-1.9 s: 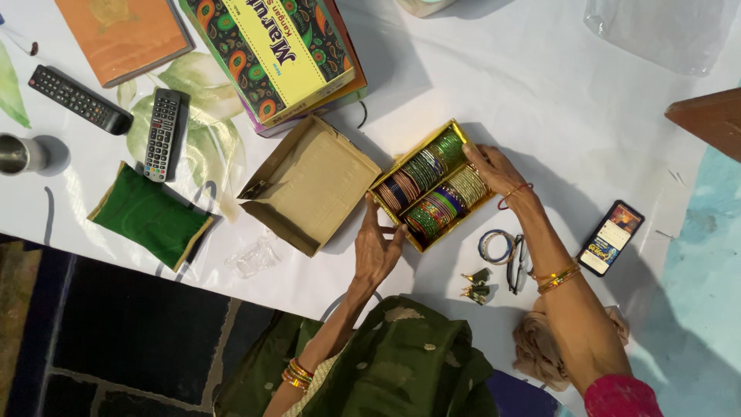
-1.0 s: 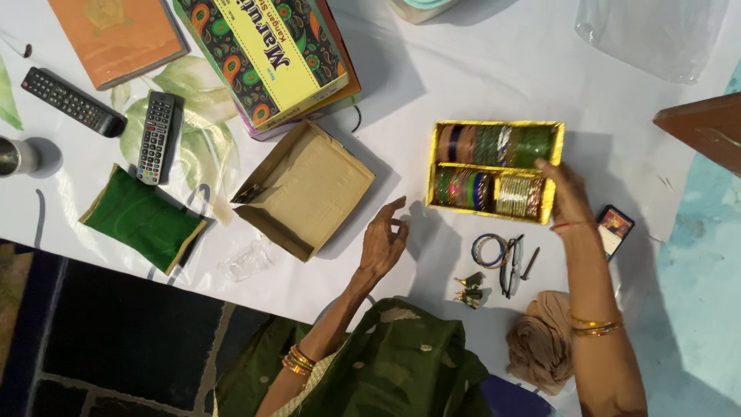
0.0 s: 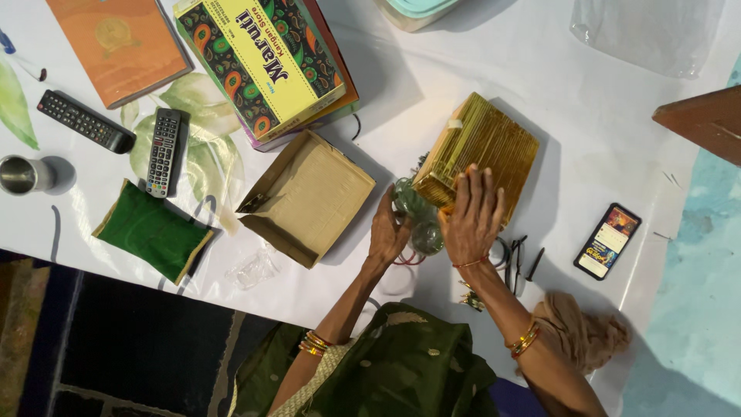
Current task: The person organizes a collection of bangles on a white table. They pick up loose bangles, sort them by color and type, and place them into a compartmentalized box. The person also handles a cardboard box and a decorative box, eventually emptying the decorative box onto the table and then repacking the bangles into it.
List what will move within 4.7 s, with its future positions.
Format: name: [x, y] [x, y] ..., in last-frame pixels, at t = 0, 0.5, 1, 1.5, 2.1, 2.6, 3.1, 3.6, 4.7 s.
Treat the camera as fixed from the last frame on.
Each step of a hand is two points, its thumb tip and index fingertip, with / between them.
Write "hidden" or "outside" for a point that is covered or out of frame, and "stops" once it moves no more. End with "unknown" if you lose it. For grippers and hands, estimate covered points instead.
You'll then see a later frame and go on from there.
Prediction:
gold bangle box: [478, 160] [520, 137] [577, 133] [596, 161] [560, 155] [562, 153] [561, 150] [584, 144] [581, 133]
brown cardboard lid: [306, 198] [306, 198] [306, 198] [306, 198] [301, 195] [291, 196] stops
dark green bangle bunch: [456, 163] [440, 172] stops
dark red bangle: hidden [353, 312] [360, 307] [378, 253] [377, 249] [377, 249] [377, 249] [377, 249] hidden
left hand: [410, 216]/[392, 184] [373, 258]/[373, 233] [347, 290]/[357, 274] [379, 242]/[366, 214] [366, 244]/[357, 209] [359, 241]/[355, 209] [354, 238]/[353, 209] [368, 250]/[360, 213] [382, 237]/[379, 214]
right hand: [435, 212]/[466, 175] [499, 186]/[557, 157] [556, 180]/[622, 172] [618, 203]/[615, 184] [580, 198]/[597, 198] [560, 177]/[574, 174] [517, 183]/[542, 171] [544, 195]/[545, 184] [538, 179]/[545, 171]

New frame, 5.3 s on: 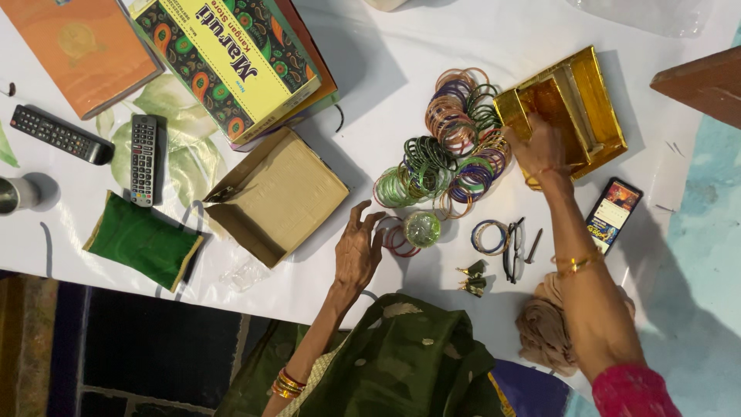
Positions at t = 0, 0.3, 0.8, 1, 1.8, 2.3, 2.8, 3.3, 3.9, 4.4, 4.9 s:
gold bangle box: [562, 116] [563, 120] [563, 120] [569, 120] [563, 120] [563, 120] [563, 120] [563, 120] [563, 120] [563, 120] [592, 112]
brown cardboard lid: [277, 196] [277, 196] [277, 196] [277, 196] [277, 196] [277, 196] [277, 196] [277, 196] [264, 200] [202, 214] [139, 219]
pale gold-green bangle stack: [421, 228] [421, 228] [421, 228] [421, 228] [421, 228] [420, 230] [404, 223] [412, 225] [559, 114] [549, 108] [567, 109]
red bangle: hidden hidden hidden hidden hidden [462, 232] [425, 238] stops
left hand: [381, 234]/[381, 215] [380, 231]/[381, 214] [388, 234]/[394, 218] [387, 235]/[393, 218] [403, 241]/[400, 215] [418, 246]/[419, 209] [419, 244]/[392, 199] [417, 255]/[395, 202] [280, 262]/[289, 242] [217, 277]/[223, 262] [171, 274]/[176, 264]
right hand: [510, 128]/[522, 119] [514, 122]/[526, 121] [529, 111]/[526, 114] [538, 128]/[533, 111] [538, 153]/[540, 149] [478, 230]/[484, 226] [448, 217]/[450, 212] [424, 230]/[427, 210] [554, 115]/[574, 116] [535, 114]/[570, 115] [561, 162]/[569, 149]

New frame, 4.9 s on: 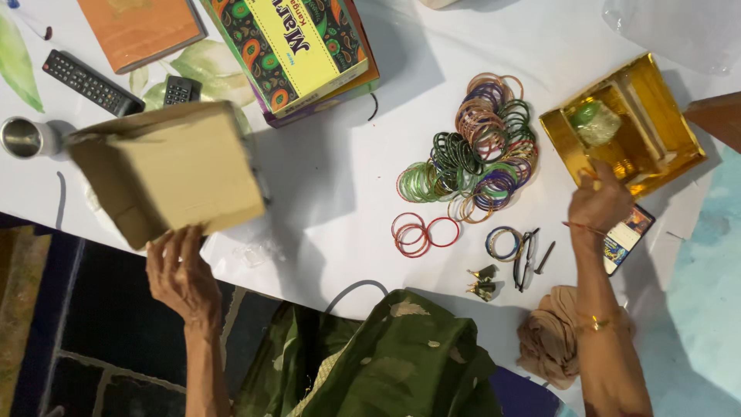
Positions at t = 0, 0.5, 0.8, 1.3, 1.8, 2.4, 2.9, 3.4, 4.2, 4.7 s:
gold bangle box: [622, 127] [426, 178] [355, 191] [340, 183] [342, 187] [338, 194] stops
brown cardboard lid: [168, 174] [200, 138] stops
pale gold-green bangle stack: [595, 123] [405, 205] [343, 219] hidden hidden [321, 223] [320, 223] [322, 234] stops
dark green bangle bunch: [455, 156] [455, 156] [455, 156] [455, 156] [455, 156] [450, 148] [486, 136] [490, 157] stops
left hand: [189, 235]/[196, 226] [216, 187]/[217, 164] [276, 203]/[285, 180] [335, 228]/[355, 204] [331, 239]/[352, 212] [345, 235]/[367, 223] [351, 239]/[372, 229] [363, 241]/[378, 232] [366, 249]/[382, 237] [365, 252]/[382, 239]
right hand: [580, 174]/[591, 163] [453, 226]/[442, 220] [400, 225]/[383, 224] [388, 219]/[377, 215] [398, 212]/[377, 205] [446, 179]/[423, 164] [480, 170]/[469, 156] [479, 187]/[477, 179] [413, 202]/[425, 189] [422, 194]/[434, 190]

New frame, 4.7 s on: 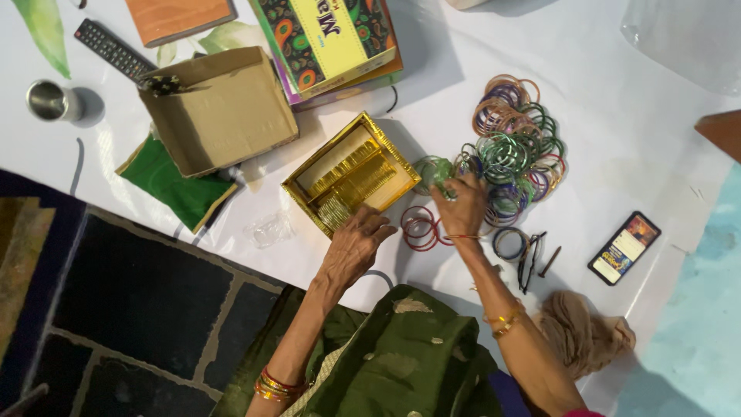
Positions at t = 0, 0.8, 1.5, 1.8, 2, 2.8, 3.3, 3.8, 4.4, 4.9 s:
light green bangle bunch: [438, 175] [395, 212] [378, 220] [369, 205] [360, 200] [351, 203] [349, 203] [345, 211] stops
left hand: [373, 239]/[392, 228] [415, 245]/[396, 182] [398, 244]/[382, 190] [376, 240]/[333, 182] [328, 224]/[304, 192] [307, 225]/[314, 211] [310, 228]/[317, 214] [312, 229]/[319, 214] [333, 225]/[348, 216] [410, 240]/[424, 225]
right hand: [432, 190]/[444, 187] [404, 231]/[397, 223] [394, 235]/[388, 232] [384, 221]/[380, 216] [373, 215]/[374, 212] [360, 215]/[366, 206] [357, 215]/[363, 204] [405, 203]/[405, 190] [460, 190]/[474, 183] [473, 199]/[483, 192]

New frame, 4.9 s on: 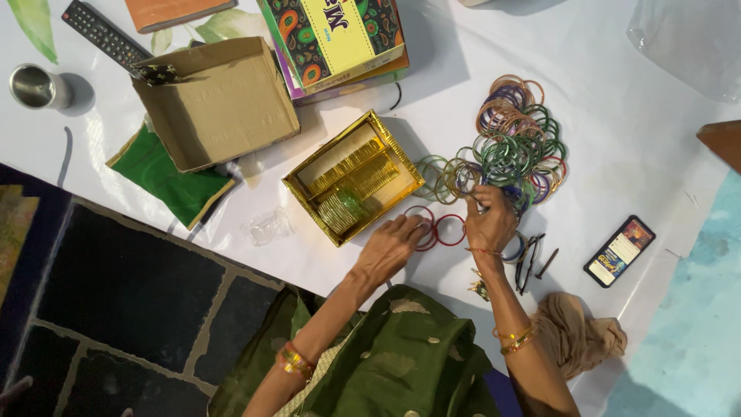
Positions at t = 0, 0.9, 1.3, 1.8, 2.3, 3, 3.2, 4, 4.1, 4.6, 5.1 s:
light green bangle bunch: [437, 176] [433, 177] [430, 175] [432, 178] [441, 178] [400, 209] [399, 210] [365, 206] stops
left hand: [406, 239]/[420, 223] [401, 242]/[411, 225] [391, 255]/[408, 235] [394, 265]/[407, 251] [402, 243]/[408, 210] [423, 237]/[397, 180] [421, 237]/[397, 182] [331, 236]/[311, 210] [331, 237]/[317, 213] [322, 240]/[323, 220] [327, 240]/[332, 222]
right hand: [469, 199]/[479, 191] [435, 173]/[435, 160] [433, 186]/[432, 160] [437, 182]/[439, 173] [436, 185]/[440, 161] [416, 216]/[408, 195] [415, 221]/[407, 206] [372, 220]/[382, 210] [368, 219]/[378, 208] [366, 226]/[375, 213] [361, 223]/[375, 212]

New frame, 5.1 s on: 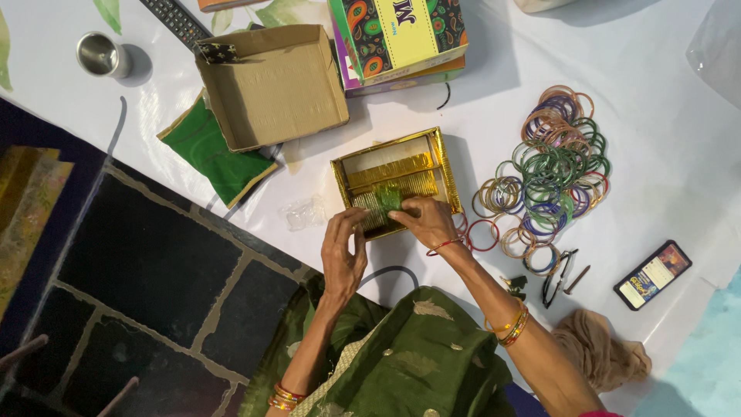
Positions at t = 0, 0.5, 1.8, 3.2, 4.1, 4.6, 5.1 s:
dark green bangle bunch: [553, 170] [553, 170] [539, 174] [459, 200] [447, 209] [444, 205] [437, 203]
left hand: [358, 229]/[366, 212] [364, 231]/[378, 213] [368, 231]/[387, 221] [471, 239]/[447, 165] [459, 246]/[444, 182] [455, 242]/[436, 178] [444, 238]/[423, 174]
right hand: [390, 216]/[404, 208] [443, 208]/[441, 196] [538, 176]/[556, 162] [464, 221]/[451, 201] [454, 232]/[445, 218] [462, 222]/[450, 213] [487, 204]/[467, 202]

